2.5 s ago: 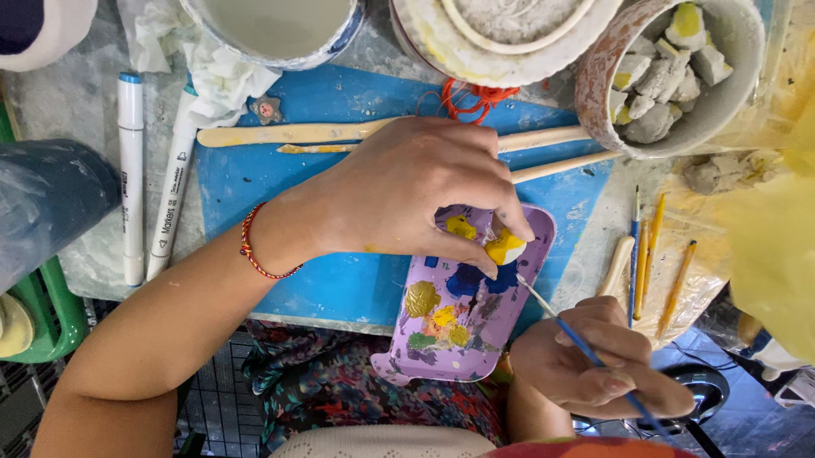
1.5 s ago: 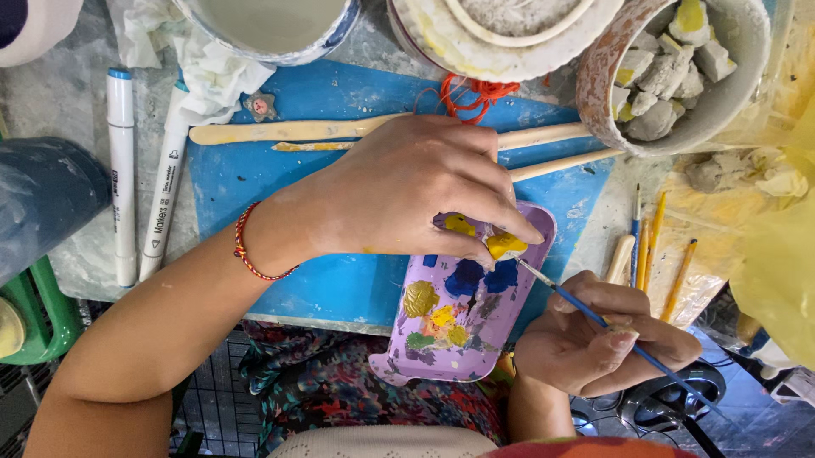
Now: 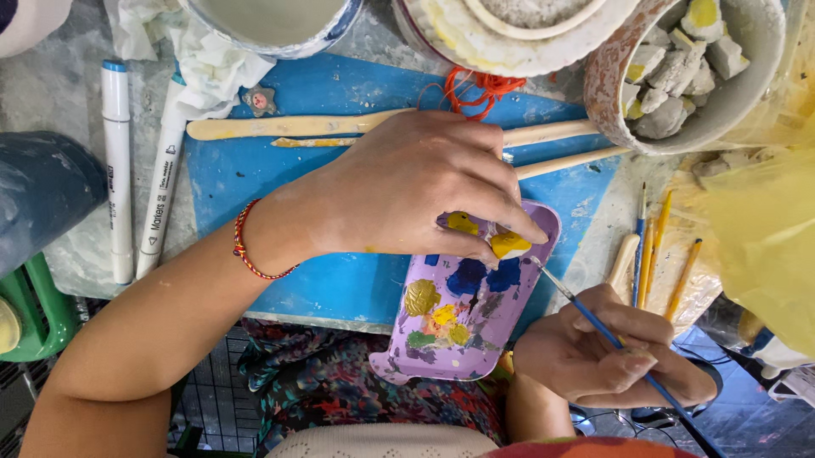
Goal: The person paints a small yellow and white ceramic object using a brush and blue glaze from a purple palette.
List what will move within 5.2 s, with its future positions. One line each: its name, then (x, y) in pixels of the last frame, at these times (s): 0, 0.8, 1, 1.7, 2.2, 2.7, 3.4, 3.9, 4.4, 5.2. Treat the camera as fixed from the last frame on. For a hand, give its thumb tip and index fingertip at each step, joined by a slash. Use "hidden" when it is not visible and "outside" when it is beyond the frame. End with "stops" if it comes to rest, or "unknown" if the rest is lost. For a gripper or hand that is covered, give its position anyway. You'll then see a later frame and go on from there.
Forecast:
thin blue-handled paintbrush: (621, 347) (621, 354) (612, 352) (625, 355) (614, 357) (598, 359) (614, 359) stops
right hand: (652, 356)/(642, 340) (643, 352)/(647, 346) (633, 350)/(641, 334) (649, 357)/(644, 343) (632, 346)/(637, 340) (619, 351)/(682, 355) (637, 356)/(635, 352) (644, 369)/(644, 355) (625, 351)/(629, 342) (632, 366)/(629, 351)

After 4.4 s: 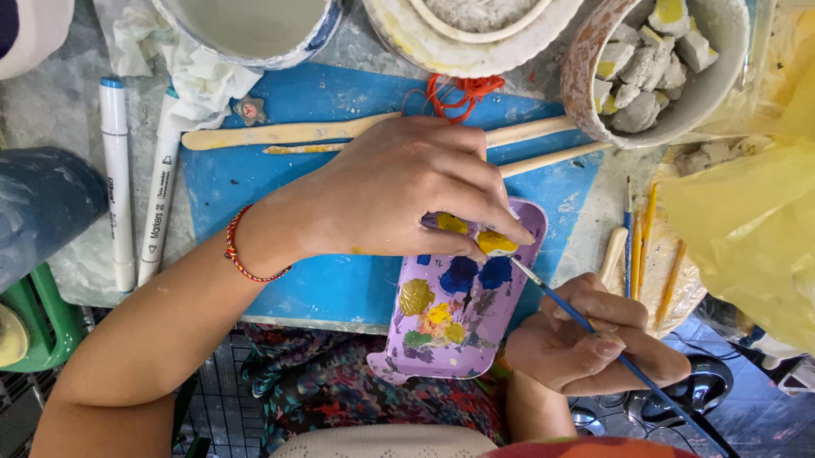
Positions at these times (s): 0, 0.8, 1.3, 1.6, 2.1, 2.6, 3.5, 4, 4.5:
thin blue-handled paintbrush: (607, 343) (603, 345) (609, 351) (608, 346) (613, 342) (624, 344) (605, 344) (605, 344) (614, 345)
right hand: (617, 337)/(622, 330) (624, 351)/(622, 337) (629, 350)/(620, 336) (633, 346)/(627, 333) (636, 344)/(625, 329) (646, 343)/(626, 337) (618, 339)/(634, 333) (626, 345)/(626, 331) (644, 350)/(632, 338)

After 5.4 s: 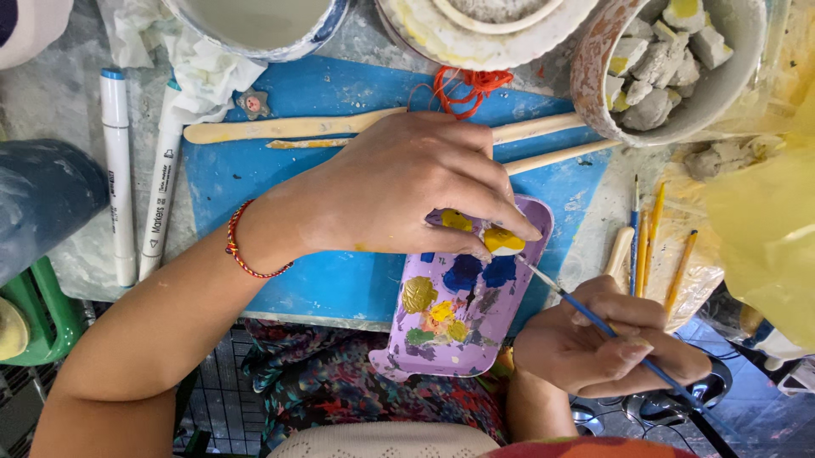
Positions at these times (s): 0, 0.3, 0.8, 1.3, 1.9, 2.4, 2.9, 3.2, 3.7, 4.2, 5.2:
small yellow and white ceramic piece: (503, 240) (503, 250) (498, 261) (496, 260) (494, 259) (495, 258) (496, 258) (495, 257) (499, 246) (505, 233) (500, 245)
thin blue-handled paintbrush: (618, 341) (629, 349) (612, 334) (605, 357) (601, 364) (599, 361) (598, 361) (600, 363) (638, 345) (620, 354) (581, 359)
left hand: (477, 259)/(535, 239) (476, 276)/(528, 244) (476, 295)/(518, 252) (472, 297)/(513, 253) (474, 296)/(502, 247) (477, 295)/(502, 247) (478, 295)/(503, 251) (476, 291)/(502, 247) (476, 276)/(517, 241) (484, 266)/(534, 226) (482, 279)/(507, 231)
right hand: (646, 334)/(642, 324) (650, 346)/(644, 332) (634, 334)/(626, 315) (614, 357)/(624, 336) (623, 362)/(616, 343) (628, 364)/(616, 340) (619, 354)/(613, 336) (637, 360)/(621, 345) (654, 340)/(648, 325) (589, 313)/(616, 310) (587, 359)/(674, 388)

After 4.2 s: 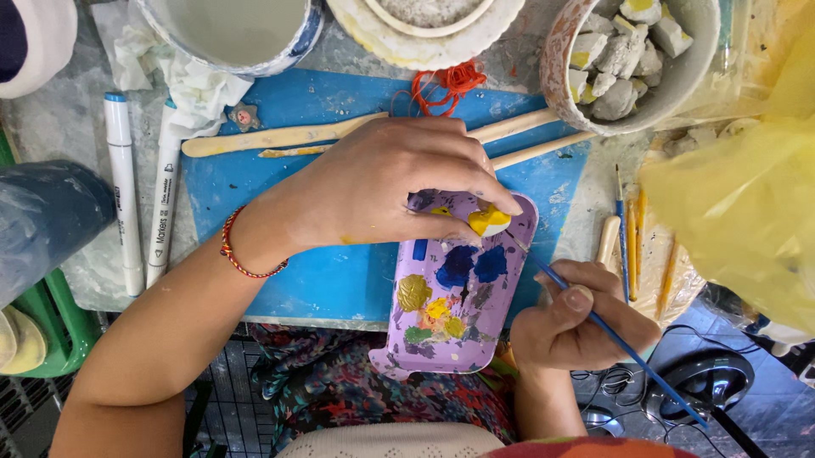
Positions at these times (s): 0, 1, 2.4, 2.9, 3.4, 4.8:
small yellow and white ceramic piece: (489, 221) (486, 233) stops
thin blue-handled paintbrush: (614, 337) (577, 345) (582, 350) (574, 346) (567, 345) (566, 347)
left hand: (472, 254)/(516, 213) (471, 267)/(492, 220) (468, 272)/(492, 223) (470, 273)/(483, 226) stops
right hand: (581, 298)/(610, 295) (584, 344)/(669, 368) (594, 348)/(668, 360) (581, 354)/(672, 385) (577, 338)/(669, 376) (584, 347)/(671, 381)

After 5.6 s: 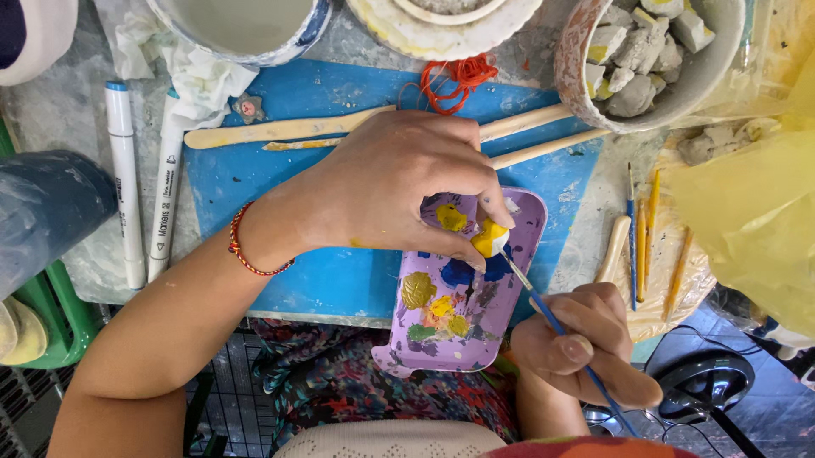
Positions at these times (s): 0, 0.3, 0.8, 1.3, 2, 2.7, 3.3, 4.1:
small yellow and white ceramic piece: (490, 238) (493, 238) (488, 250) (470, 258) (434, 299) (360, 277) (393, 266) (432, 248)
thin blue-handled paintbrush: (572, 346) (594, 355) (651, 317) (642, 313) (636, 287) (617, 269) (625, 273) (587, 324)
left hand: (479, 276)/(490, 227) (478, 271)/(496, 222) (462, 286)/(514, 231) (445, 287)/(489, 242) (418, 332)/(459, 289) (360, 308)/(371, 260) (397, 292)/(394, 243) (438, 270)/(427, 218)
right hand: (583, 343)/(669, 378) (623, 366)/(703, 385) (677, 324)/(658, 303) (657, 302)/(645, 293) (638, 271)/(625, 263) (611, 260)/(598, 251) (618, 257)/(604, 253) (577, 302)/(576, 275)

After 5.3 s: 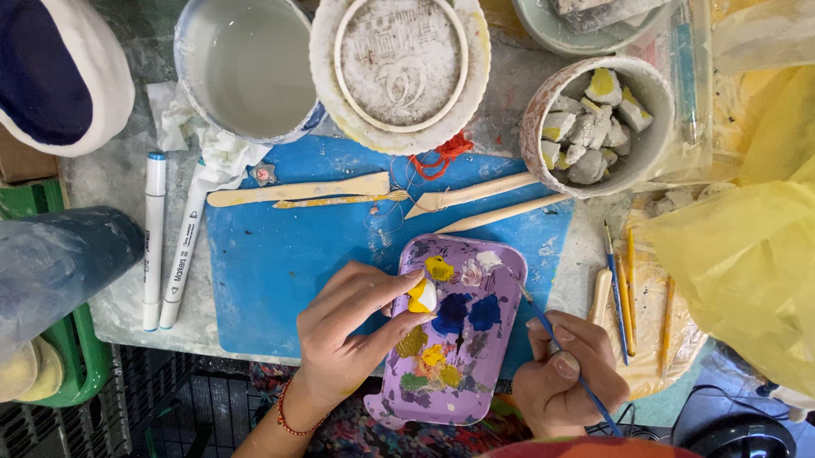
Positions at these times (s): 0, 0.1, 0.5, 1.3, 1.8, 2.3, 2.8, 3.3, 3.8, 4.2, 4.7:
small yellow and white ceramic piece: (422, 296) (422, 296) (422, 297) (429, 299) (422, 312) (423, 332) (422, 336) (424, 330) (422, 327) outside hidden
thin blue-handled paintbrush: (563, 354) (560, 360) (557, 355) (598, 337) (602, 356) (535, 375) (520, 384) (533, 381) (584, 373) outside hidden
left hand: (430, 318)/(413, 270) (430, 319)/(413, 269) (430, 316)/(413, 268) (428, 320)/(418, 280) (424, 338)/(415, 290) (418, 355)/(415, 309) (417, 359)/(416, 314) (419, 349)/(416, 308) (415, 351)/(411, 306) outside/(408, 435) unknown
right hand: (567, 355)/(567, 326) (560, 354)/(560, 326) (550, 345)/(550, 323) (597, 329)/(594, 314) (625, 360)/(610, 337) (562, 394)/(531, 361) (522, 393)/(518, 368) (522, 387)/(535, 357) (618, 396)/(601, 366) outside unknown

